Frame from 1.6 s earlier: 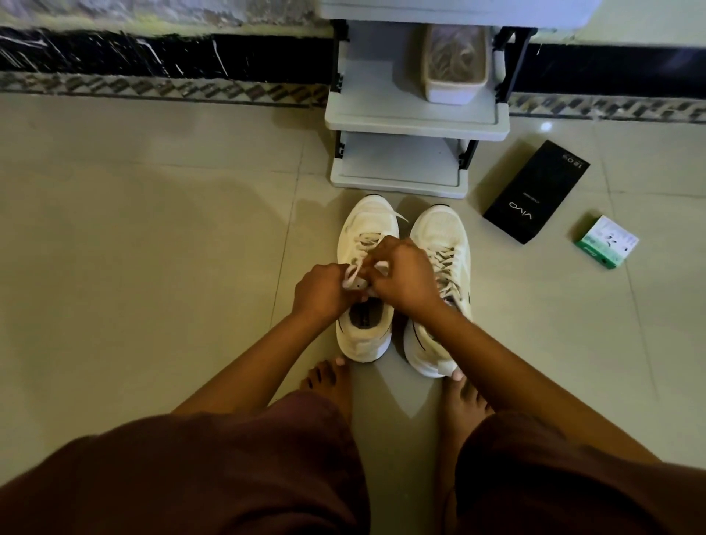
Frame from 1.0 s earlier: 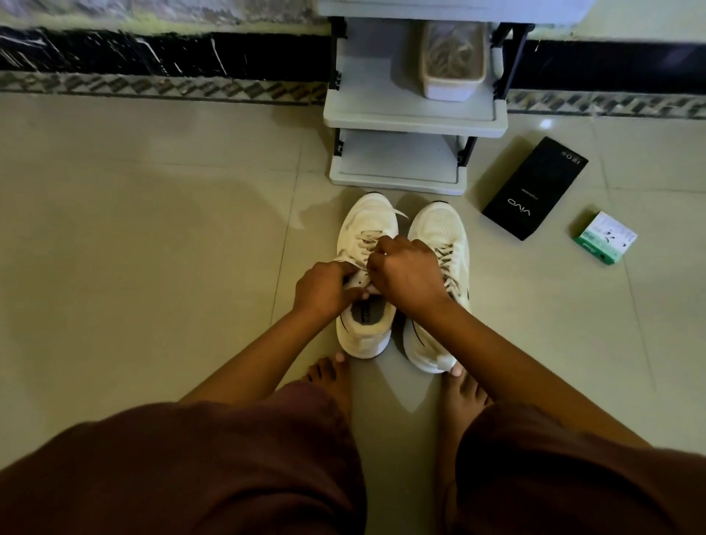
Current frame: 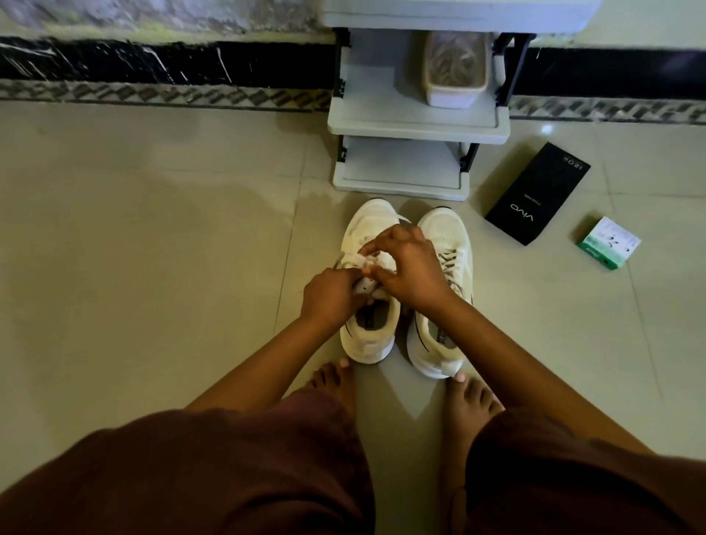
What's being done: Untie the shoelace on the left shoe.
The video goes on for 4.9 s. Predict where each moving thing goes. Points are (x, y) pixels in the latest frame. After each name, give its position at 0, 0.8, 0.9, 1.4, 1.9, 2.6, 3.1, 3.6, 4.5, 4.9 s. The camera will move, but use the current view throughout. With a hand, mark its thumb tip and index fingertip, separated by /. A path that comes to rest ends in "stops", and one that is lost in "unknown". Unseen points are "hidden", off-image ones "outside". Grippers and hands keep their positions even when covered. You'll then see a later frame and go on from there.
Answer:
white shoelace: (365, 254) (375, 237) (376, 238) (375, 247) (373, 247) (372, 249) (374, 249) (377, 249) (384, 253) (391, 249)
left hand: (374, 286)/(364, 270) (376, 293)/(363, 265) (375, 293)/(362, 268) (346, 283)/(354, 274) (369, 268)/(370, 252) (369, 262)/(371, 259) (370, 262)/(369, 258) (375, 268)/(374, 259) (383, 270)/(386, 245) (386, 253)/(388, 250)
right hand: (364, 266)/(359, 242) (393, 237)/(398, 216) (388, 260)/(408, 217) (391, 277)/(393, 261) (374, 289)/(386, 256) stops

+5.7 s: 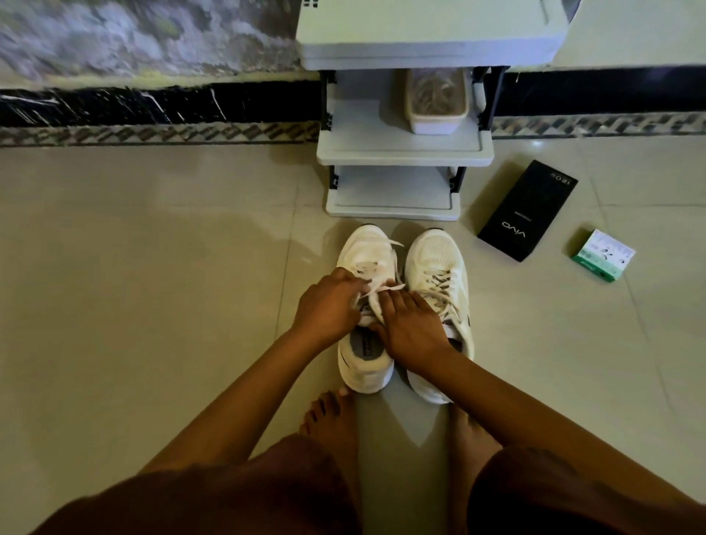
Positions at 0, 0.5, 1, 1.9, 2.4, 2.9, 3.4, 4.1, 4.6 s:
white shoelace: (372, 280) (374, 282) (382, 282) (371, 280) (365, 281) (368, 276) (360, 270) stops
left hand: (365, 307)/(368, 282) (367, 291)/(368, 273) (383, 283)/(384, 282) (360, 301)/(349, 269) (355, 303)/(349, 296) (365, 290)/(357, 268) (360, 290)/(357, 256) (368, 323)/(358, 297) (367, 322)/(356, 295)
right hand: (370, 317)/(379, 283) (369, 317)/(378, 282) (369, 315)/(377, 283) (367, 316)/(377, 282) (367, 317)/(380, 284) (367, 317)/(379, 284) (367, 312)/(382, 285) (350, 280)/(360, 279) (363, 311)/(368, 290)

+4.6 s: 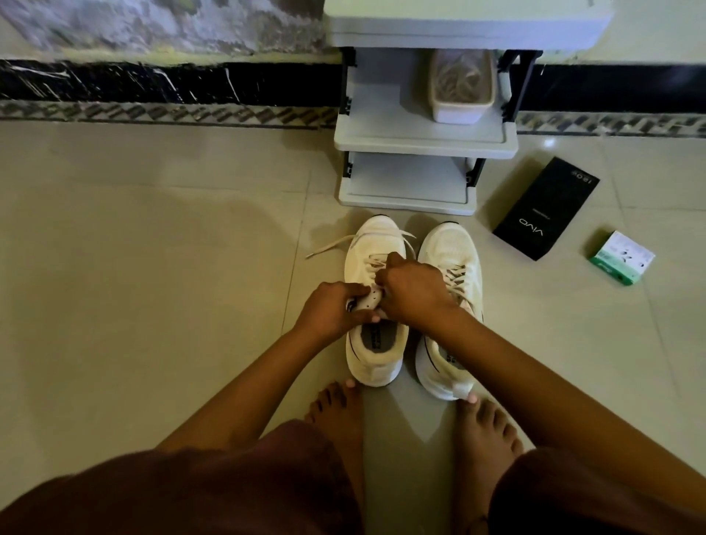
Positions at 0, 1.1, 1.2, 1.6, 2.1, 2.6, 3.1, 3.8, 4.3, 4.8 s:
right hand: (375, 302)/(380, 282) (379, 281)/(381, 274) (374, 281)/(379, 275) (375, 303)/(377, 280) (371, 272)/(372, 268) (361, 274)/(356, 279) (374, 293)/(382, 273) (370, 282)/(372, 280) (380, 301)/(379, 281) (373, 258)/(368, 247)

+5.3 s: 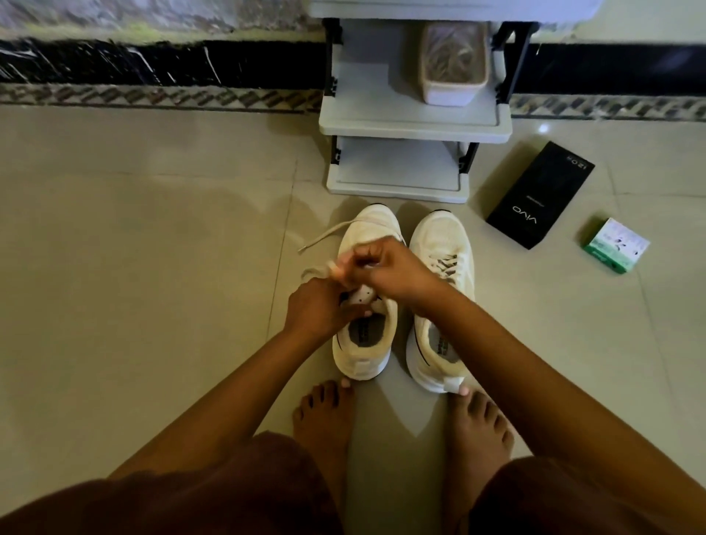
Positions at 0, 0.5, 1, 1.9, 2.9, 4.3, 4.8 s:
white shoelace: (336, 264) (366, 255) (366, 255) (368, 254) (368, 265) (378, 265) (374, 259)
left hand: (373, 301)/(358, 281) (365, 293)/(357, 275) (354, 289)/(354, 245) (367, 264)/(363, 263) (365, 283)/(370, 268) (362, 271)/(361, 266) (364, 276)/(365, 265)
right hand: (333, 273)/(326, 272) (367, 297)/(383, 241) (367, 302)/(383, 256) stops

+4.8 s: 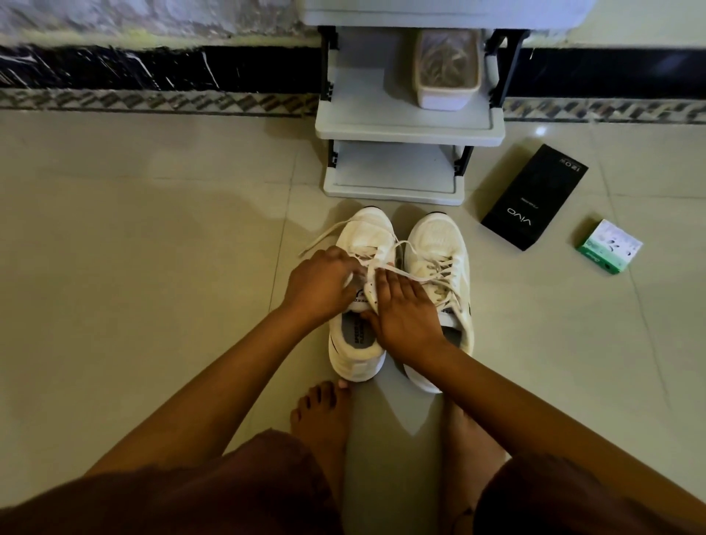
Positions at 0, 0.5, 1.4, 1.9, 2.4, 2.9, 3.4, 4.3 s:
left hand: (360, 278)/(361, 267) (366, 274)/(367, 249) (369, 275)/(370, 246) (354, 280)/(339, 265) (350, 273)/(351, 265) (344, 274)/(348, 263) (341, 272)/(341, 273) (356, 307)/(354, 263)
right hand: (362, 304)/(380, 263) (364, 304)/(380, 263) (361, 302)/(379, 263) (360, 303)/(378, 261) (360, 303)/(378, 261) (361, 304)/(379, 262) (360, 304)/(379, 263) (367, 290)/(377, 261)

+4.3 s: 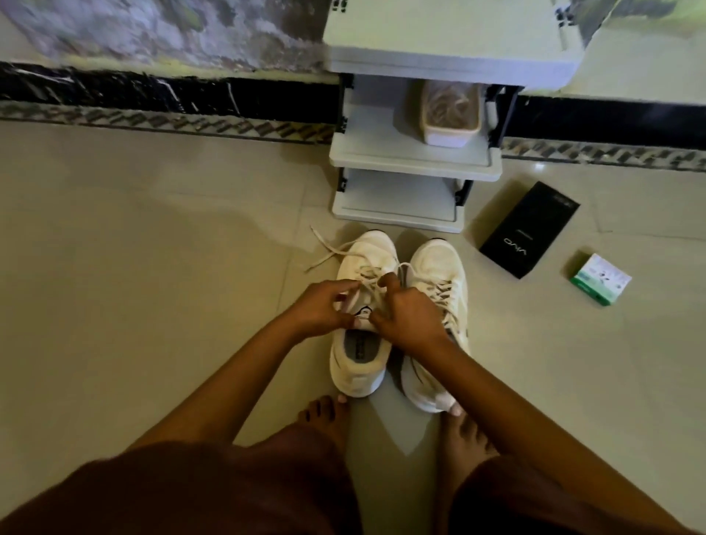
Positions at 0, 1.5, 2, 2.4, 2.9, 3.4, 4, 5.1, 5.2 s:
white shoelace: (363, 274) (361, 269) (359, 267) (364, 273) (360, 277) (364, 250) (353, 270) stops
left hand: (359, 323)/(358, 282) (369, 325)/(358, 290) (370, 324)/(359, 287) (371, 324)/(362, 288) (369, 325)/(358, 286) (370, 326)/(361, 286) (369, 324)/(361, 292) (369, 323)/(359, 299) (363, 314)/(356, 299)
right hand: (370, 308)/(380, 280) (363, 307)/(369, 277) (358, 263)/(357, 252) (374, 290)/(374, 282) (367, 318)/(368, 289) (356, 250)/(352, 231) (351, 281)/(351, 280) (369, 292)/(371, 254) (364, 310)/(366, 279)

